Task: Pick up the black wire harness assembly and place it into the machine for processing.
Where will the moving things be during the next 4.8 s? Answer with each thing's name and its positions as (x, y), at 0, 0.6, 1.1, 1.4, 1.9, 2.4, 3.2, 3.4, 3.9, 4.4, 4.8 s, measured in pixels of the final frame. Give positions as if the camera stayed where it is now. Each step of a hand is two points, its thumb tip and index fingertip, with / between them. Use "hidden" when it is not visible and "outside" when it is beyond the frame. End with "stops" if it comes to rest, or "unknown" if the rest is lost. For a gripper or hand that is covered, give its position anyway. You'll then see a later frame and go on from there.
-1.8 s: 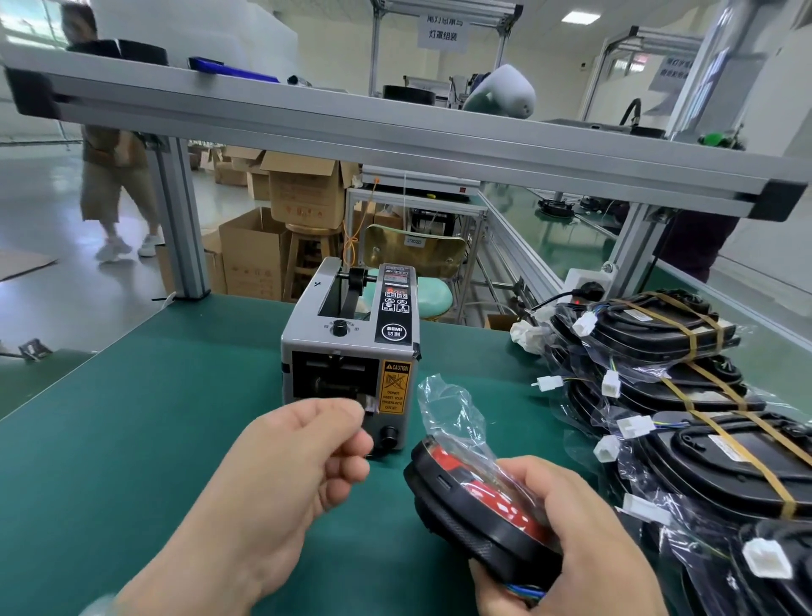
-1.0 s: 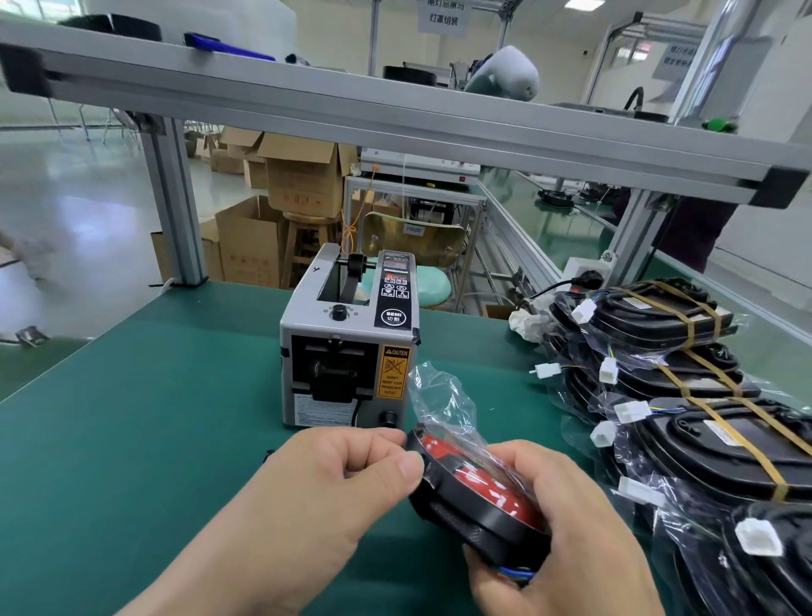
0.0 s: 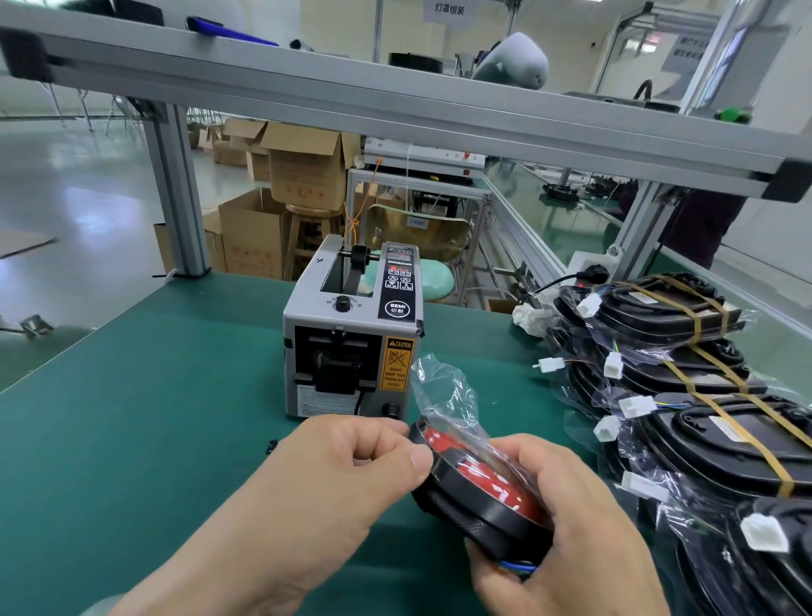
black wire harness assembly with red lens: (482, 493) (483, 496) (492, 494) (467, 490) (430, 483) (432, 482) (428, 477) (426, 478) (425, 480) (425, 483) (428, 489)
left hand: (438, 437)/(417, 480) (446, 465)/(430, 480) (453, 434)/(446, 414) unknown

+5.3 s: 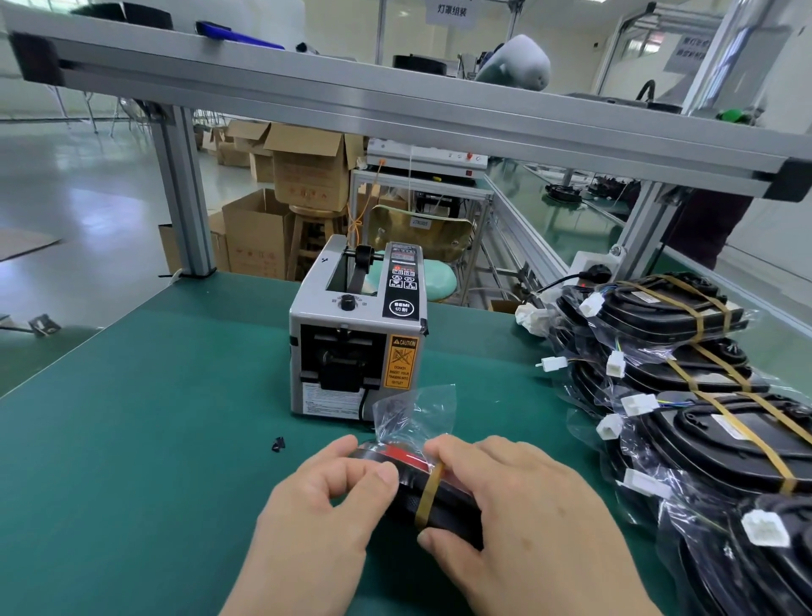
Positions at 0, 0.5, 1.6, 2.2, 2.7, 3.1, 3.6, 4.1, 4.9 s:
black wire harness assembly with red lens: (429, 490) (428, 490) (426, 487) (428, 490) (428, 489) (432, 485) (472, 504) (475, 489) (468, 489)
left hand: (391, 469)/(403, 495) (406, 460)/(420, 487) (398, 453)/(410, 470) (411, 454)/(420, 458) (420, 452)/(385, 445) (397, 418)/(395, 410) (406, 412)/(419, 411) (327, 371)/(335, 375) (331, 349)/(333, 357)
right hand: (400, 528)/(424, 416) (399, 522)/(422, 420) (395, 518)/(424, 417) (396, 519)/(420, 426) (397, 514)/(422, 420) (399, 507)/(422, 416) (489, 612)/(496, 468) (471, 590)/(482, 456) (460, 588)/(482, 443)

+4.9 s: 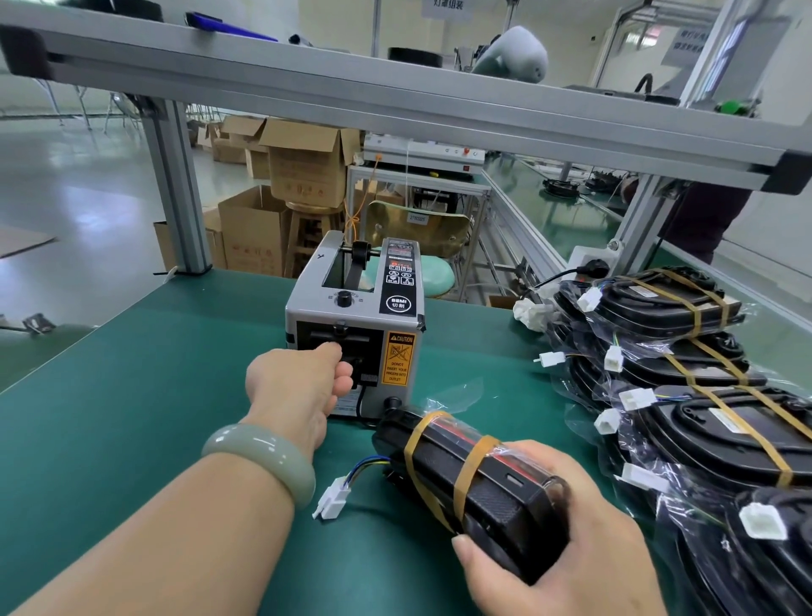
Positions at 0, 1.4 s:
black wire harness assembly with red lens: (467, 485) (466, 507)
left hand: (329, 345)/(330, 354) (464, 490)/(472, 503)
right hand: (459, 584)/(480, 439) (425, 564)/(450, 464)

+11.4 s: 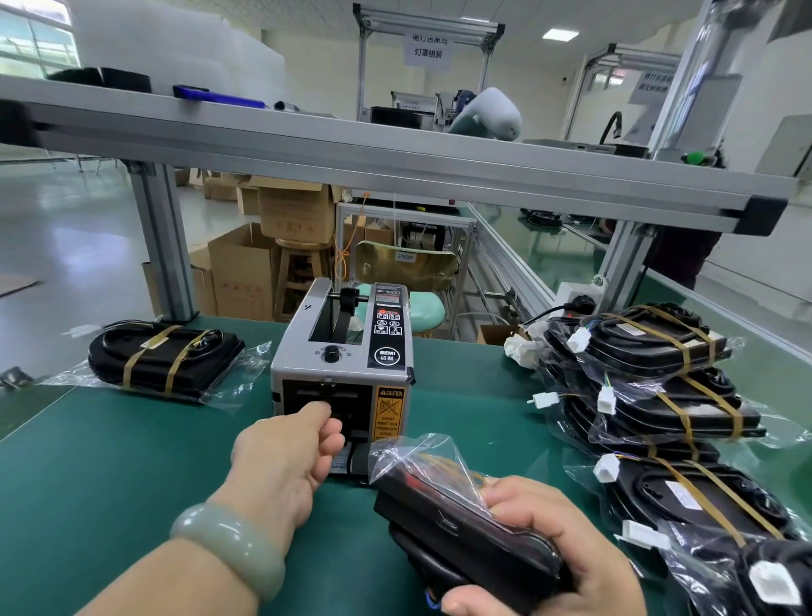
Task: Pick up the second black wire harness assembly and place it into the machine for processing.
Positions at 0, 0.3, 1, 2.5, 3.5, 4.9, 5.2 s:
black wire harness assembly with red lens: hidden hidden (485, 525) (488, 515) (452, 526) (448, 536) (443, 539)

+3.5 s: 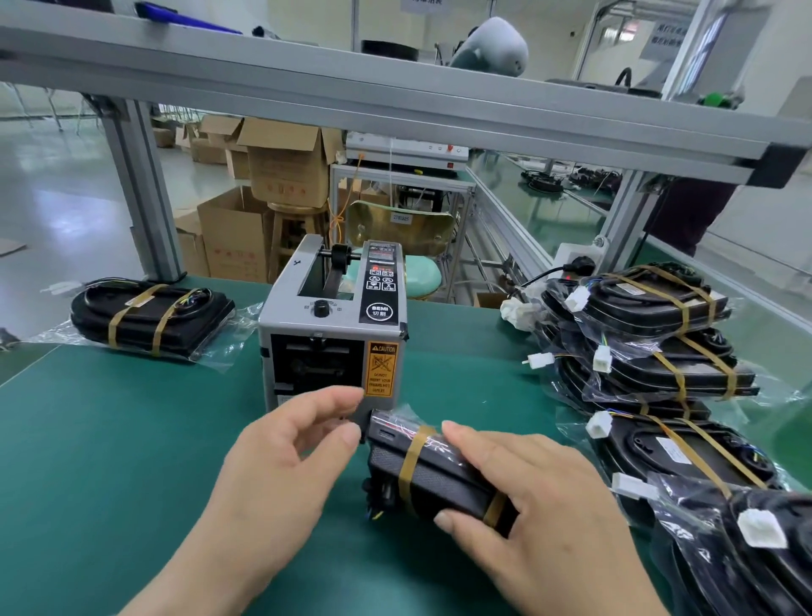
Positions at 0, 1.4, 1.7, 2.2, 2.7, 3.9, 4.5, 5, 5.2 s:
black wire harness assembly with red lens: (444, 476) (439, 485) (434, 488) stops
left hand: (360, 427)/(373, 389) (314, 353)/(319, 365) (311, 359)/(315, 367) (314, 351)/(313, 364) (305, 363)/(314, 368) (357, 439)/(372, 452) (365, 440)/(369, 462) stops
right hand: (438, 533)/(442, 430) (435, 540)/(431, 430) (431, 553)/(425, 436) (425, 560)/(421, 442) (429, 559)/(424, 442) (426, 560)/(419, 453) (427, 561)/(420, 448) (426, 556)/(425, 442) (429, 555)/(426, 441)

